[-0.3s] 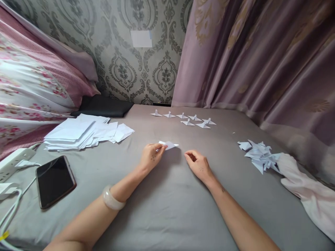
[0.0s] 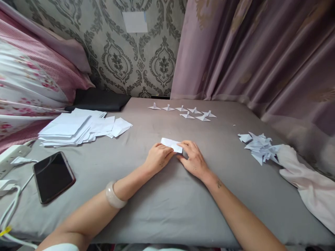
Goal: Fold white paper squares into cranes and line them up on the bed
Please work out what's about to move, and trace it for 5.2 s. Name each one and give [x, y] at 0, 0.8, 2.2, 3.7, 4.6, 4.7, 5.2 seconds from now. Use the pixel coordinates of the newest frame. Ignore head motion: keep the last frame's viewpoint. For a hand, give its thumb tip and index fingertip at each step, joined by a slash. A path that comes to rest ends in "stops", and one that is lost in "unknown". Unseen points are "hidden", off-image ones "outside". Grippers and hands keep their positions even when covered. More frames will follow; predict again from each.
left hand: [175, 152]/[173, 155] [169, 154]/[167, 156] [166, 158]/[171, 159] [169, 146]/[166, 145] [166, 156]/[170, 154] [168, 153]/[169, 153] [169, 148]/[167, 151]
right hand: [181, 155]/[176, 145] [182, 155]/[179, 156] [180, 156]/[172, 154] [185, 155]/[180, 143] [180, 156]/[176, 155] [179, 154]/[176, 155] [178, 148]/[179, 153]

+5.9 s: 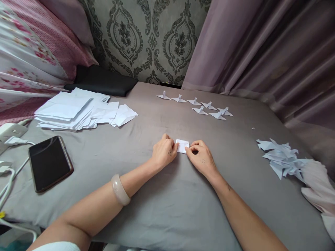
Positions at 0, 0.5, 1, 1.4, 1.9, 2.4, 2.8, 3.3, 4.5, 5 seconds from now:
left hand: [177, 143]/[174, 151] [178, 145]/[174, 150] [177, 145]/[175, 145] [178, 148]/[180, 147] [175, 149]/[180, 146] [176, 149]/[179, 146] [182, 154]/[180, 151] [181, 144]/[179, 147] [177, 150]/[181, 148] [179, 151]/[180, 152]
right hand: [187, 148]/[189, 156] [187, 148]/[189, 156] [187, 149]/[189, 153] [187, 152]/[179, 150] [187, 159]/[177, 153] [192, 159]/[184, 159] [194, 157]/[186, 156] [192, 152]/[191, 142] [193, 154]/[188, 149] [190, 153]/[187, 153]

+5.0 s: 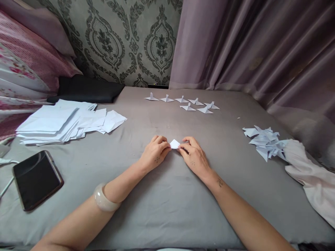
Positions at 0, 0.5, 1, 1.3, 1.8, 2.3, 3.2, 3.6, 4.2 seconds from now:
left hand: [170, 148]/[171, 150] [172, 145]/[169, 149] [172, 146]/[168, 150] [172, 146]/[168, 150] [172, 146]/[167, 149] [169, 147]/[163, 148] [165, 156]/[166, 156] [163, 153]/[167, 156] [161, 150]/[168, 144]
right hand: [181, 149]/[178, 150] [179, 146]/[181, 150] [179, 146]/[181, 150] [180, 146]/[181, 150] [178, 145]/[181, 150] [181, 147]/[184, 148] [175, 157]/[170, 152] [184, 155]/[178, 156] [191, 148]/[186, 149]

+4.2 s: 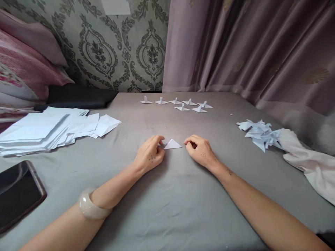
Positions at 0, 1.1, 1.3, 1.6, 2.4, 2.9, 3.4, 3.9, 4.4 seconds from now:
white paper square: [172, 144] [177, 147] [176, 147] [178, 146] [172, 145] [174, 146] [173, 148] [175, 147] [179, 148]
left hand: [158, 149]/[165, 142] [169, 150]/[172, 151] [175, 150]/[172, 151] [178, 153]/[174, 148] [173, 144]/[174, 142] [174, 146]/[174, 141] [173, 153]/[177, 141] [172, 148]/[174, 142] [177, 148]/[177, 140]
right hand: [189, 144]/[185, 146] [182, 146]/[179, 148] [180, 145]/[179, 147] [181, 142]/[180, 143] [176, 147]/[173, 145] [178, 145]/[174, 147] [181, 147]/[178, 148] [181, 139]/[182, 141] [175, 145]/[180, 136]

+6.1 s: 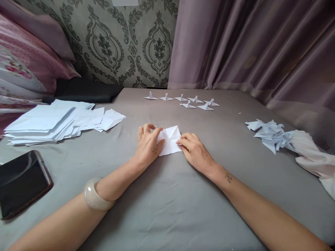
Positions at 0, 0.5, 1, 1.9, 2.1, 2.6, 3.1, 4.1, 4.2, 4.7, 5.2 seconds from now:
white paper square: [170, 140] [172, 137] [173, 136] [174, 137] [174, 136] [174, 136] [175, 136] [172, 137] [172, 137] [174, 136] [176, 136]
left hand: [162, 139]/[164, 131] [173, 153]/[173, 153] [173, 144]/[172, 146] [172, 144]/[170, 149] [173, 144]/[172, 146] [173, 143]/[172, 146] [174, 143]/[173, 145] [166, 144]/[166, 147] [166, 144]/[167, 146] [169, 141]/[173, 139] [172, 146]/[175, 148]
right hand: [183, 146]/[175, 146] [187, 151]/[178, 152] [184, 147]/[182, 151] [184, 148]/[184, 152] [184, 147]/[184, 151] [184, 147]/[185, 151] [187, 148]/[189, 146] [187, 154]/[173, 150] [186, 154]/[174, 150] [186, 154]/[173, 149] [188, 155]/[175, 152]

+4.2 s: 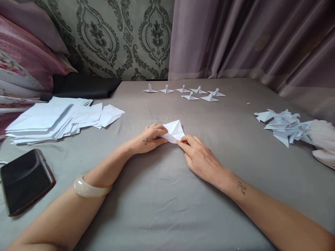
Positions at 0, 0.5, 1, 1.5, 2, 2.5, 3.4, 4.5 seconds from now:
left hand: [167, 139]/[168, 142] [170, 136]/[174, 134] [173, 141]/[177, 143] [175, 148]/[177, 148] [178, 152]/[185, 145] [180, 153]/[180, 147] [171, 145]/[172, 149] [178, 143]/[171, 143]
right hand: [189, 150]/[175, 146] [188, 150]/[175, 144] [191, 151]/[177, 148] [200, 154]/[189, 154] [202, 155]/[191, 156] [189, 142]/[188, 141] [190, 145]/[185, 147] [189, 149]/[177, 150]

